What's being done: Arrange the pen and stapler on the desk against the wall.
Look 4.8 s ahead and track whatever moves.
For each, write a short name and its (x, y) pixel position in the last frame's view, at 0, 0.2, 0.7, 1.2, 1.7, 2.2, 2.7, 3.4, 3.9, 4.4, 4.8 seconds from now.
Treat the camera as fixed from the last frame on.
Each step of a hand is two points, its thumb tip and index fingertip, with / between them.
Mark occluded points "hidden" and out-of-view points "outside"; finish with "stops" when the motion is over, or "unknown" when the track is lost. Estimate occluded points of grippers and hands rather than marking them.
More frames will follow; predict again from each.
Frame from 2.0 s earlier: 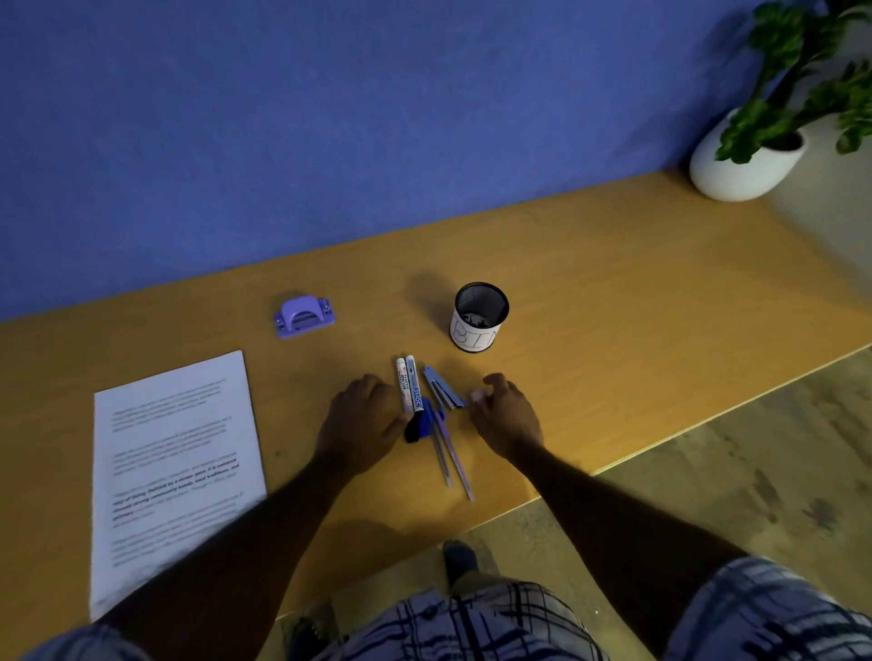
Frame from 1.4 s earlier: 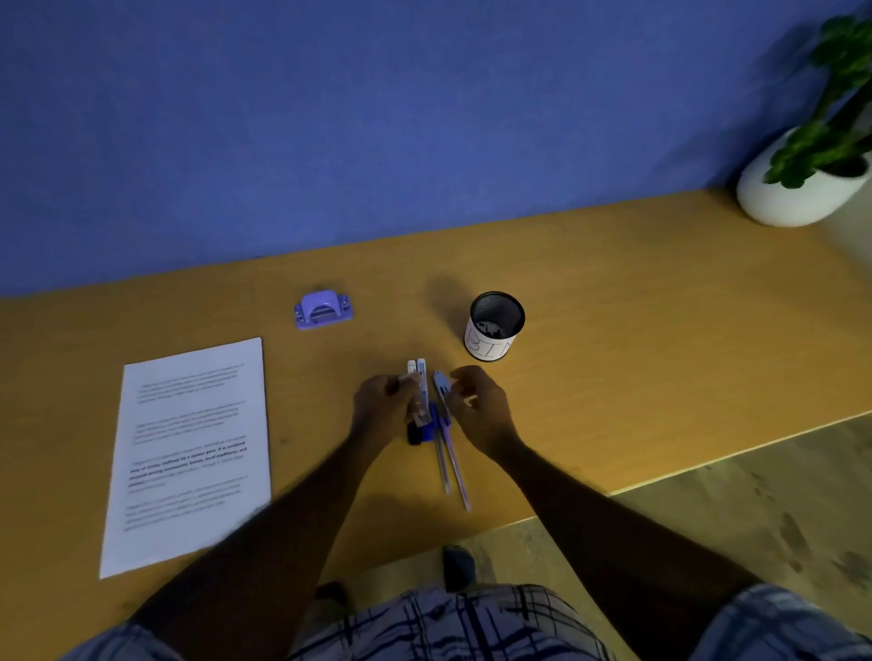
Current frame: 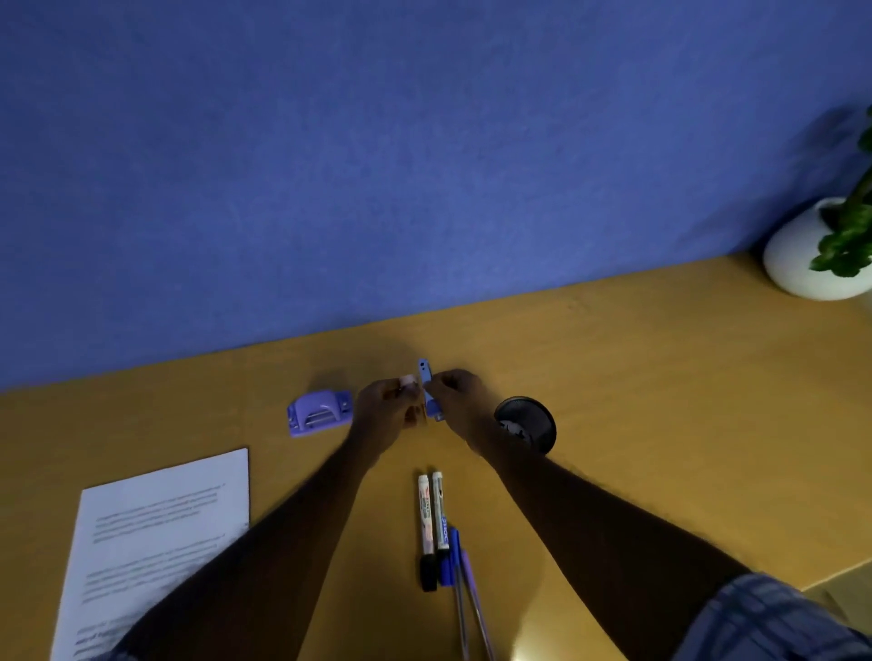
small blue stapler: (429, 388) (440, 353) (461, 336) stops
small tube with pink cap: (410, 391) (408, 375) (421, 359) (427, 344) (478, 327) stops
white marker with black cap: (426, 530) (426, 530) (426, 530) (426, 530) (426, 530) (426, 530) (426, 530) (426, 530) (427, 529) (427, 510) (411, 475)
white marker with blue cap: (441, 526) (441, 526) (441, 526) (441, 526) (441, 526) (441, 526) (441, 526) (441, 526) (441, 526) (437, 511) (436, 472)
left hand: (415, 382)/(424, 393) (415, 367)/(418, 389) (428, 353)/(426, 375) (436, 341)/(437, 348) (438, 367)/(423, 367) (430, 372)/(415, 367) (424, 373)/(409, 366) (417, 476)/(403, 458) (430, 517)/(420, 526) (432, 510)/(431, 511) (410, 465)/(418, 476)
right hand: (427, 383)/(428, 398) (437, 362)/(447, 365) (460, 341)/(473, 331) (422, 358)/(429, 349) (474, 311)/(484, 331) (469, 312)/(483, 340) (471, 315)/(492, 326) (436, 464)/(438, 452) (442, 511)/(446, 524) (432, 502)/(443, 525) (435, 456)/(436, 444)

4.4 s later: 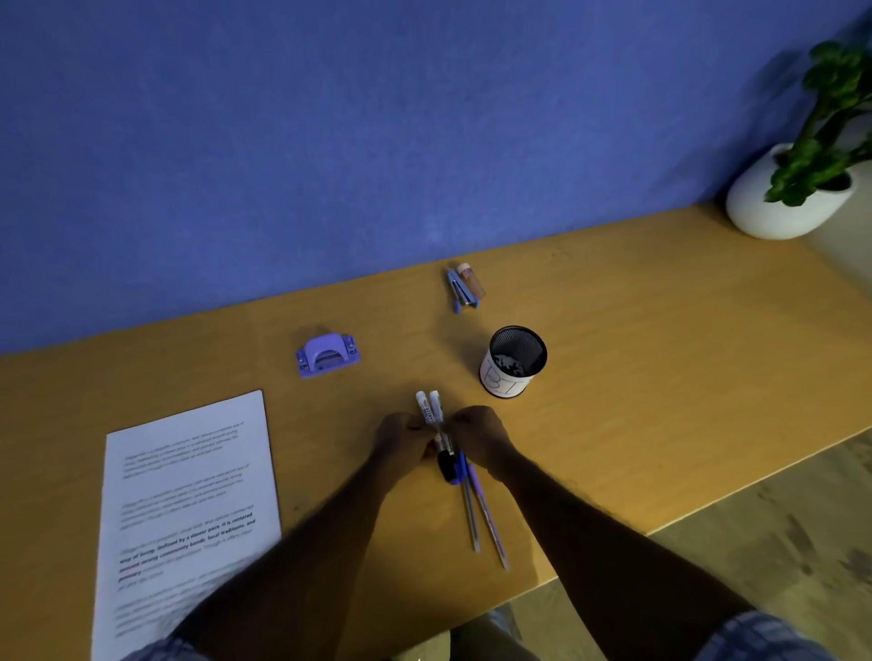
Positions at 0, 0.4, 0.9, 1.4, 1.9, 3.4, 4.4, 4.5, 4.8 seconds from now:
white marker with black cap: (435, 432) (420, 400) (409, 383) (419, 380) (418, 381) (438, 300) stops
white marker with blue cap: (444, 431) (442, 395) (442, 309) (447, 302) (445, 298) (451, 292) stops
pen with purple cap: (488, 517) (488, 517) (488, 517) (488, 517) (488, 517) (488, 517) (488, 517) (488, 517) (504, 509)
left hand: (440, 429)/(439, 432) (418, 389)/(426, 399) (408, 367)/(413, 378) (418, 358)/(415, 360) (414, 357)/(411, 355) (420, 382)/(416, 354) (431, 457)/(416, 406) (439, 464)/(425, 419) (463, 480)/(444, 471)
right hand: (439, 423)/(451, 441) (440, 380)/(441, 371) (434, 317)/(431, 302) (443, 295)/(458, 271) (443, 290)/(454, 274) (438, 306)/(448, 299) (463, 425)/(472, 419) (488, 441)/(498, 445) (497, 487)/(509, 490)

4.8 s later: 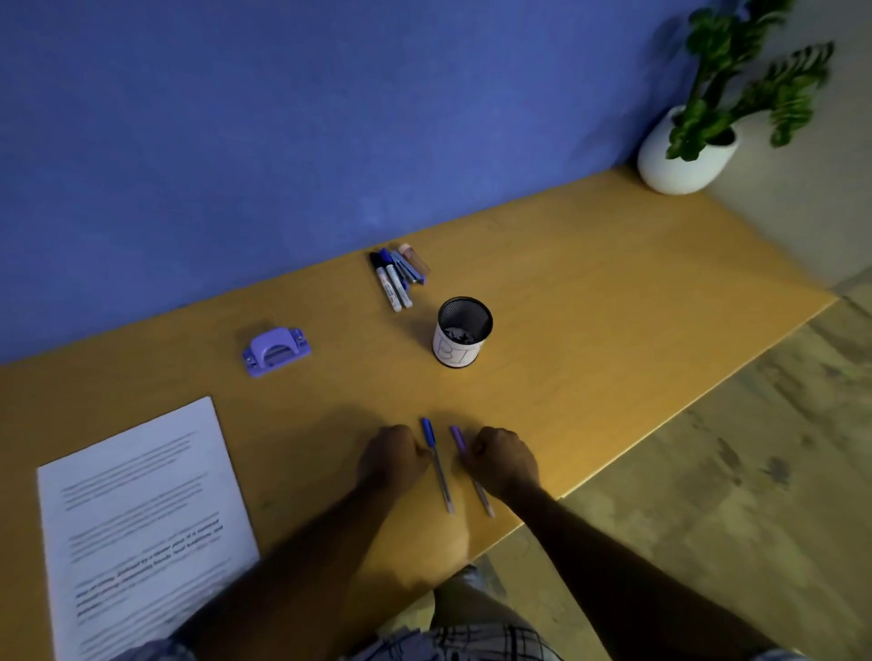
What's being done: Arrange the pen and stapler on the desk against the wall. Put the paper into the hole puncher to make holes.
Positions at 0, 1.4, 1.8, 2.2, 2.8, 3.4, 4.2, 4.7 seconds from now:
pen with blue cap: (437, 463) (400, 391) (374, 317) (365, 286) (372, 291) stops
pen with purple cap: (473, 472) (405, 390) (378, 318) (368, 284) (376, 289) (382, 286) stops
left hand: (431, 450)/(411, 446) (386, 397)/(386, 392) (368, 392)/(367, 383) (367, 381)/(366, 369) (370, 380)/(370, 368) (365, 381)/(363, 369) (290, 483)/(271, 439) (212, 540)/(164, 500)
right hand: (462, 451)/(475, 452) (397, 380)/(393, 386) (374, 307)/(374, 311) (369, 279)/(372, 279) (371, 270)/(374, 261) (354, 290)/(362, 282) (312, 462)/(315, 399) (262, 510)/(264, 442)

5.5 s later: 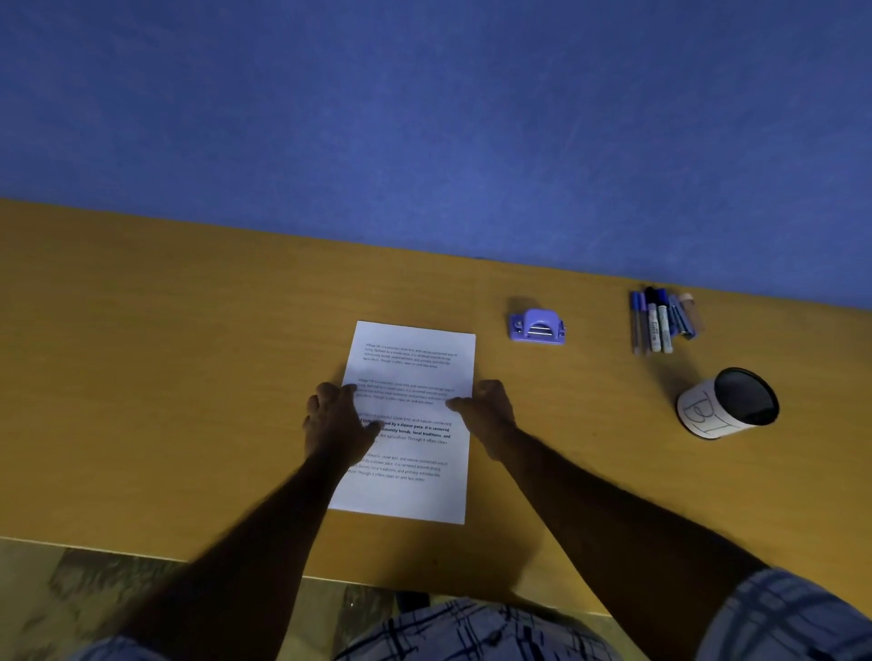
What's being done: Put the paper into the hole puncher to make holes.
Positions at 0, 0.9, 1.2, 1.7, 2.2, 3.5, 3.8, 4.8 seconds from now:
printed paper sheets: (406, 417) (418, 418) (450, 399) (495, 395) (524, 435) (531, 402) (531, 400) (519, 392)
left hand: (384, 423)/(353, 387) (380, 408)/(345, 387) (347, 399)/(330, 405) (442, 415)/(442, 403) (459, 419)/(469, 414) (470, 374)/(469, 371) (469, 370)/(463, 365) (459, 359)/(453, 353)
right hand: (441, 404)/(466, 395) (465, 412)/(461, 402) (497, 411)/(495, 399) (532, 424)/(534, 408) (616, 424)/(598, 431) (616, 393)/(614, 391) (614, 388)/(615, 384) (606, 381)/(609, 373)

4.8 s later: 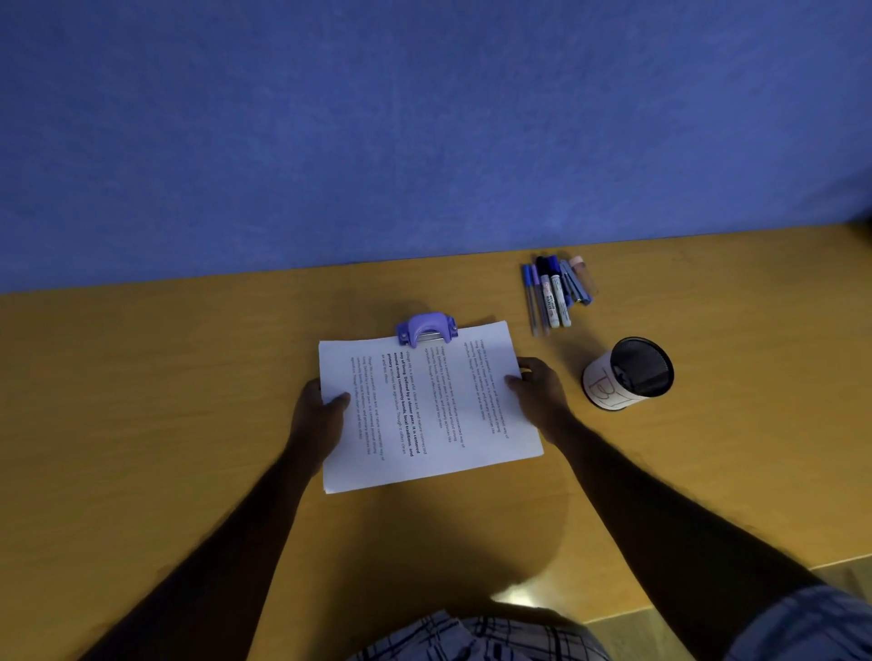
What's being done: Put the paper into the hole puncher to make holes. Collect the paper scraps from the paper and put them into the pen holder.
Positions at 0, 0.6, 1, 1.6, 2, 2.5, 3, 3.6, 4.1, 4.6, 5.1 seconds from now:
printed paper sheets: (425, 405) (433, 405) (433, 405) (432, 409) (430, 407) (431, 405) (431, 405) (431, 409) (433, 448) (444, 457) (477, 457)
left hand: (345, 393)/(339, 385) (353, 395)/(344, 386) (352, 393)/(344, 384) (349, 395)/(339, 385) (353, 393)/(341, 385) (354, 392)/(342, 386) (352, 393)/(340, 386) (354, 395)/(345, 389) (357, 444)/(355, 429) (373, 476)/(373, 455) (377, 459)/(371, 442)
right hand: (509, 375)/(512, 363) (516, 373)/(518, 362) (515, 376)/(517, 367) (457, 326)/(460, 326) (421, 318)/(438, 313) (417, 320)/(449, 308) (419, 316)/(448, 318) (506, 372)/(516, 362) (506, 423)/(520, 407) (476, 501)/(459, 502) (508, 482)/(510, 456)

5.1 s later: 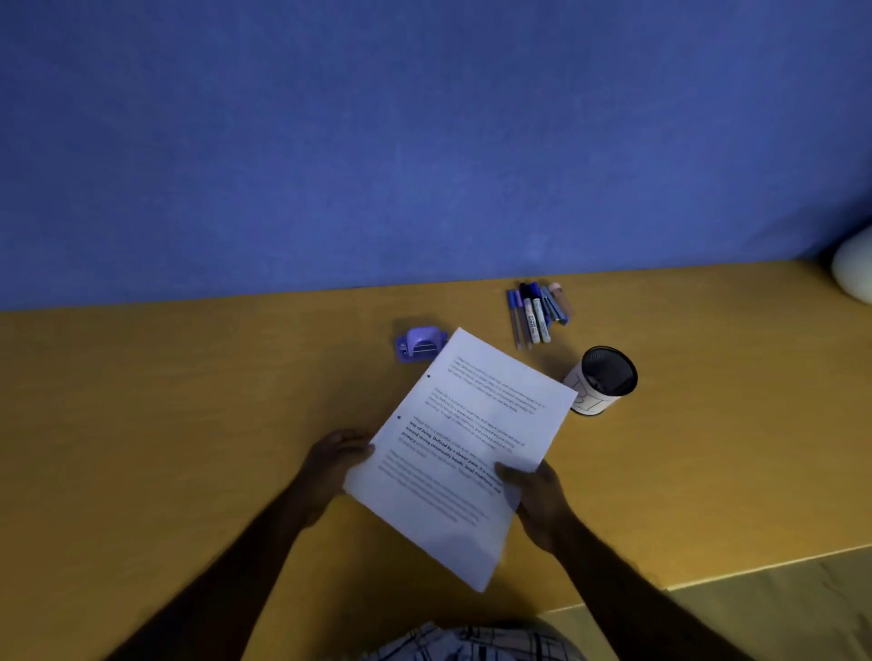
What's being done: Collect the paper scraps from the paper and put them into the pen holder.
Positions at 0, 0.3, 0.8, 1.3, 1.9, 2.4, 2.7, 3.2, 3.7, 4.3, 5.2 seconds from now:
printed paper sheets: (463, 447) (464, 410) (461, 406) (460, 413) (458, 408) (453, 394) (431, 354) (418, 390) (436, 364) (445, 375) (426, 356)
left hand: (374, 447)/(370, 435) (400, 403)/(409, 397) (404, 402)/(401, 387) (411, 400)/(405, 378) (418, 421)/(403, 389) (413, 398)/(399, 376) (391, 366)/(376, 339) (348, 391)/(351, 374) (348, 377)/(346, 360) (376, 384)/(371, 373) (375, 410)/(386, 414)
right hand: (490, 468)/(494, 448) (501, 430)/(502, 408) (505, 406)/(512, 373) (507, 406)/(512, 378) (497, 413)/(502, 382) (487, 401)/(498, 366) (495, 378)/(494, 358) (492, 352)/(480, 351) (523, 371)/(519, 350) (512, 381)/(514, 363) (483, 407)/(484, 384)

